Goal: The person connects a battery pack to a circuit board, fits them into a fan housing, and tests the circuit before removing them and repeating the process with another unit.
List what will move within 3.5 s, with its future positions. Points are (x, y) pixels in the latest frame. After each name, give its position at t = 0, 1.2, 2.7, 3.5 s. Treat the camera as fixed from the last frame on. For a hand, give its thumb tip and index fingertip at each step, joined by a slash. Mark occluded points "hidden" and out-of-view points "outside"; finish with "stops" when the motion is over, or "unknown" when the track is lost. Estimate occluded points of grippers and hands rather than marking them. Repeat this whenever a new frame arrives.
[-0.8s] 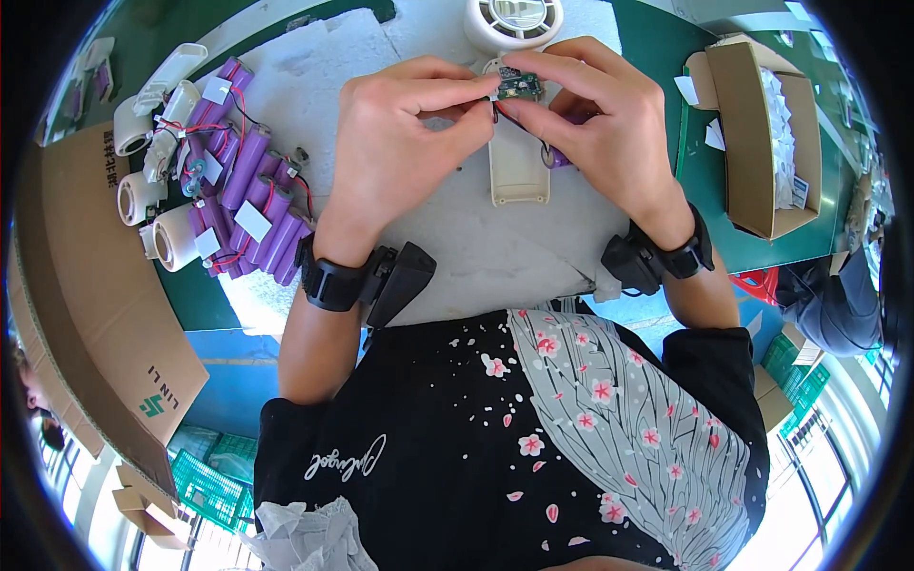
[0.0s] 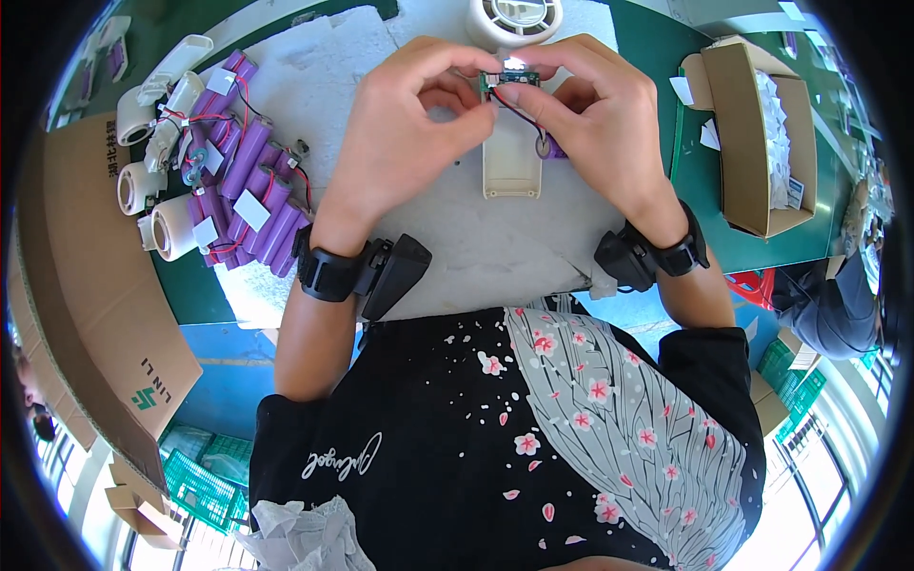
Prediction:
small green circuit board: (511, 80) (513, 89) (472, 66) (477, 65)
purple battery pack: (558, 147) (558, 147) (551, 101) (553, 103)
left hand: (487, 108)/(496, 68) (491, 116)/(507, 70) (458, 89)/(478, 51) (462, 91)/(478, 55)
right hand: (509, 93)/(511, 56) (523, 97)/(528, 75) (569, 105)/(570, 86) (583, 120)/(584, 109)

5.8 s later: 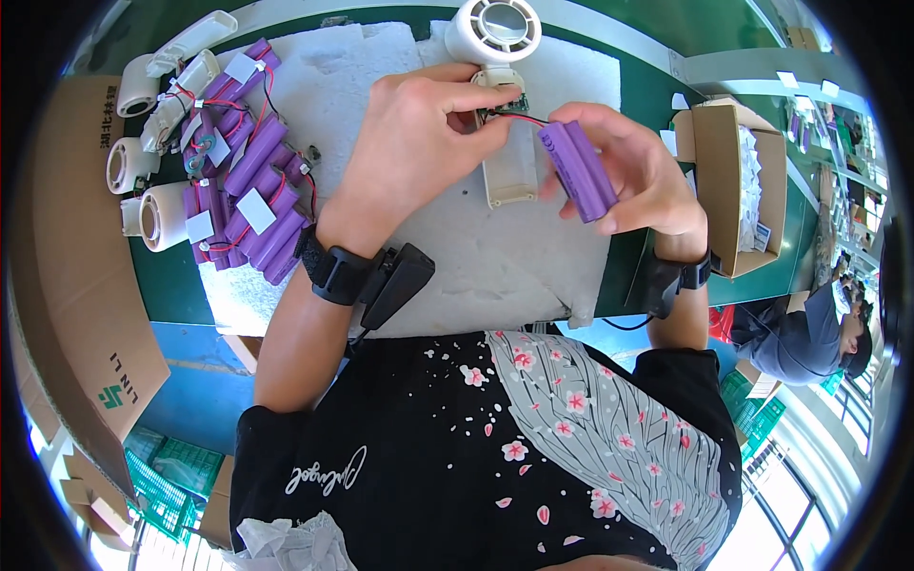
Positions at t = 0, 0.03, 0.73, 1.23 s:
purple battery pack: (577, 170) (575, 174) (512, 171) (512, 163)
right hand: (599, 235)/(541, 118) (594, 235)/(541, 116) (524, 217)/(511, 132) (525, 212)/(515, 156)

